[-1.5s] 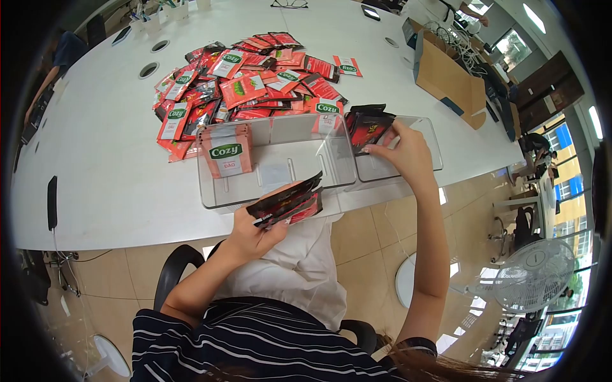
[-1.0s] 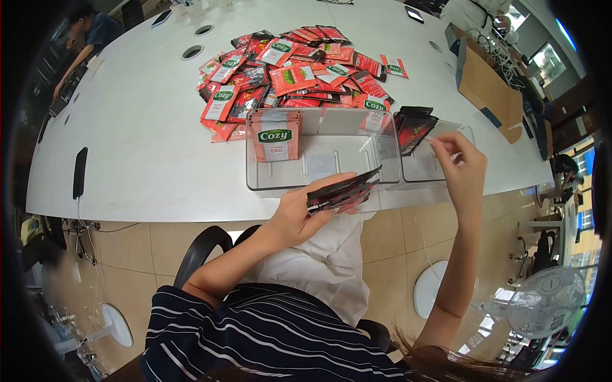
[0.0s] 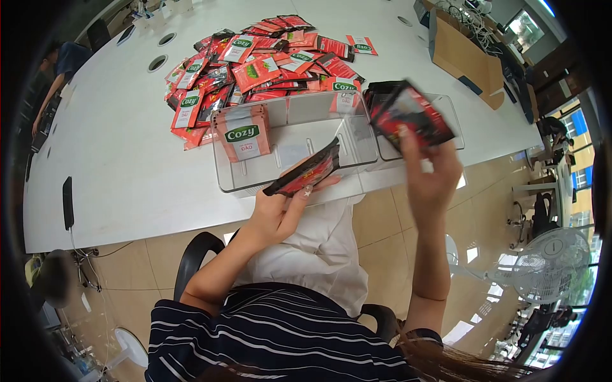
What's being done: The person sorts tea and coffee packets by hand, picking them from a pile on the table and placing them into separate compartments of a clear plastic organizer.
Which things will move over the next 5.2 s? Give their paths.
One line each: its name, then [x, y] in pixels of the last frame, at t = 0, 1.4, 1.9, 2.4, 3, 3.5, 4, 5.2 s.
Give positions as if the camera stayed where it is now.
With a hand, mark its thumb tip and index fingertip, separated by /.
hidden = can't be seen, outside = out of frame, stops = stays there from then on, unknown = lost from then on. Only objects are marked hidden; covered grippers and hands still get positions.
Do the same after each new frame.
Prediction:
black and red coffee packet: [412, 117] [415, 128] [387, 129] [387, 120] [387, 120] [387, 120] hidden hidden
black and red coffee packets: [305, 172] [316, 173] [316, 175] [319, 170] [336, 182] [405, 135] [386, 121] [386, 124]
left hand: [307, 187]/[315, 158] [309, 191]/[318, 175] [309, 193]/[318, 169] [312, 192]/[317, 171] [320, 200]/[320, 172] [320, 200]/[329, 171] [324, 204]/[331, 171] unknown
right hand: [398, 139]/[409, 123] [429, 133]/[429, 105] [408, 128]/[408, 121] [392, 139]/[388, 140] [367, 174]/[366, 155] [421, 131]/[420, 114] [393, 149]/[390, 148] [386, 140]/[386, 139]

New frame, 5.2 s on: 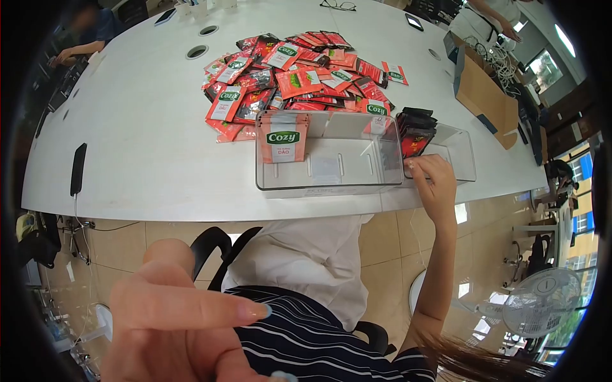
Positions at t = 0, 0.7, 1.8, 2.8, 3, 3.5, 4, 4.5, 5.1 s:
red Cozy tea packet: [227, 102] [228, 101] hidden hidden hidden hidden hidden [391, 134] [357, 127]
red Cozy tea packet: [233, 69] [233, 69] hidden hidden hidden hidden [299, 204] [238, 189] [256, 192]
pink Cozy tea packet: [283, 55] [283, 55] [277, 43] [280, 60] [284, 60] [281, 50] hidden hidden hidden
left hand: outside [227, 101]/[216, 86] [276, 46]/[272, 38] [263, 65]/[257, 51] [281, 67]/[272, 49] [280, 59]/[275, 42] [287, 197]/[293, 175] [256, 162]/[243, 154] [266, 167]/[252, 156]
right hand: [412, 165]/[411, 165] [432, 165]/[424, 162] [434, 168]/[425, 163] [435, 168]/[423, 165] [435, 168]/[424, 164] [436, 170]/[427, 167] [344, 203]/[343, 176] [412, 154]/[412, 139] [373, 134]/[376, 123]

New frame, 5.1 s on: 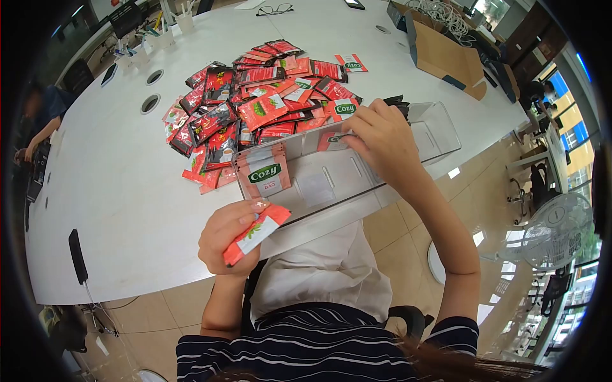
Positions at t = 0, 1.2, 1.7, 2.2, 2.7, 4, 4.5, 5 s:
red Cozy tea packet: [256, 233] [267, 214] [338, 150] [343, 139] stops
pink Cozy tea packet: hidden hidden [244, 215] [239, 220] [241, 208] [266, 175] stops
left hand: [259, 215]/[243, 214] [275, 211]/[246, 196] [253, 213]/[227, 206] [242, 218]/[220, 211] [238, 216]/[213, 202] [259, 200]/[259, 190] [262, 201]/[260, 193] [250, 199]/[250, 190]
right hand: [350, 141]/[351, 130] [290, 207]/[278, 194] [356, 135]/[358, 131] [348, 142]/[345, 113] [351, 136]/[344, 99] [348, 143]/[349, 120] [352, 138]/[353, 106] [390, 174]/[395, 160]

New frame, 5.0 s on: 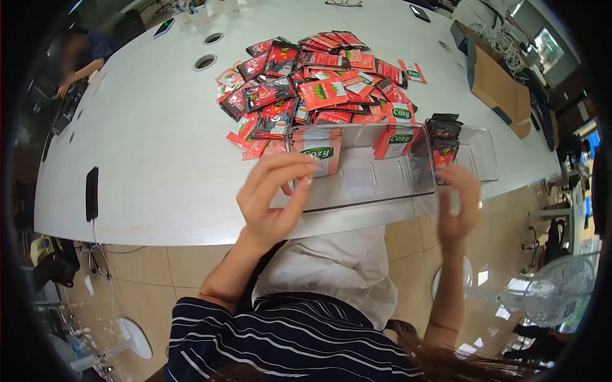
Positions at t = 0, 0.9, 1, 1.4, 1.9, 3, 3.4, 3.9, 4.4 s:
black and red coffee packet: hidden hidden hidden hidden hidden hidden [267, 44] [404, 100] hidden
black and red coffee packets: [268, 93] [265, 102] [269, 97] [277, 49] [289, 56] [279, 70] [254, 65] [371, 115] [447, 140]
left hand: [302, 174]/[307, 164] [266, 125]/[273, 97] [257, 110]/[264, 91] [274, 53]/[271, 47] [290, 69]/[275, 60] [268, 81]/[273, 60] [254, 60]/[259, 57] [368, 118]/[377, 105] [415, 168]/[458, 140]
right hand: [436, 186]/[443, 174] [384, 199]/[393, 183] stops

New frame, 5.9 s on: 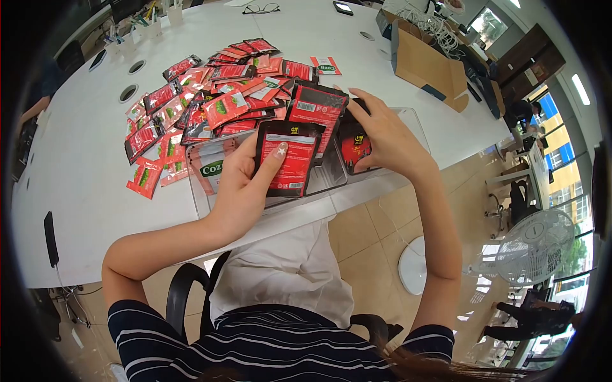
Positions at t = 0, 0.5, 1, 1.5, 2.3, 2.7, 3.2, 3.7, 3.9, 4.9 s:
black and red coffee packet: [317, 111] [317, 110] [323, 113] [355, 132] [353, 145] [354, 143] [357, 147] hidden hidden hidden
black and red coffee packets: [287, 159] [288, 157] [287, 156] [285, 162] [285, 159] [292, 147] [303, 175] [371, 140] [360, 148] [356, 145]
left hand: [282, 147]/[291, 132] [282, 144]/[291, 127] [279, 140]/[286, 126] [268, 132]/[285, 125] [263, 143]/[275, 126] [284, 149]/[280, 112] [288, 150]/[293, 119] [292, 155]/[297, 120] [292, 155]/[297, 123] [296, 165]/[301, 134]
right hand: [360, 159]/[341, 92] [357, 154]/[348, 103] [369, 132]/[366, 100] [382, 142]/[377, 123] [358, 158]/[340, 98] [358, 158]/[340, 101] [343, 153]/[326, 136] [390, 131]/[389, 119] [362, 152]/[360, 98] [347, 155]/[342, 95]

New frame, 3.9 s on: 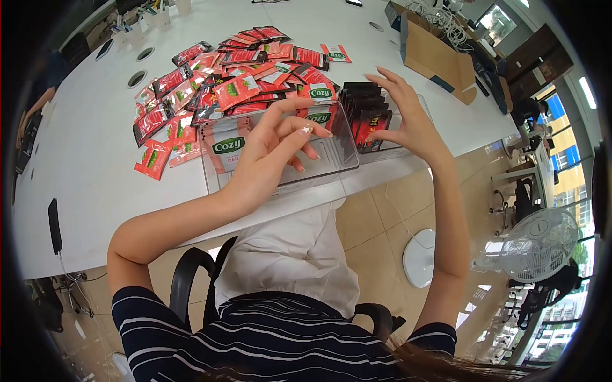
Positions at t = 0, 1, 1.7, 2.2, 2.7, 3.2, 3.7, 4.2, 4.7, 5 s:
red tea packets with leaf print: [236, 90] [236, 90] [238, 89] [237, 75] [204, 53] [184, 76] [181, 90] [185, 78] [148, 100] [148, 102]
left hand: [307, 131]/[311, 102] [310, 141]/[316, 112] [233, 99]/[232, 79] [232, 98]/[232, 83] [199, 66]/[198, 59] [181, 73]/[187, 58] [184, 95]/[185, 83] [184, 75]/[186, 67] [151, 95]/[153, 86] [153, 100]/[152, 88]
right hand: [373, 135]/[372, 81] [358, 137]/[354, 79] [274, 188]/[272, 171] [263, 191]/[269, 174] [265, 190]/[271, 174] stops

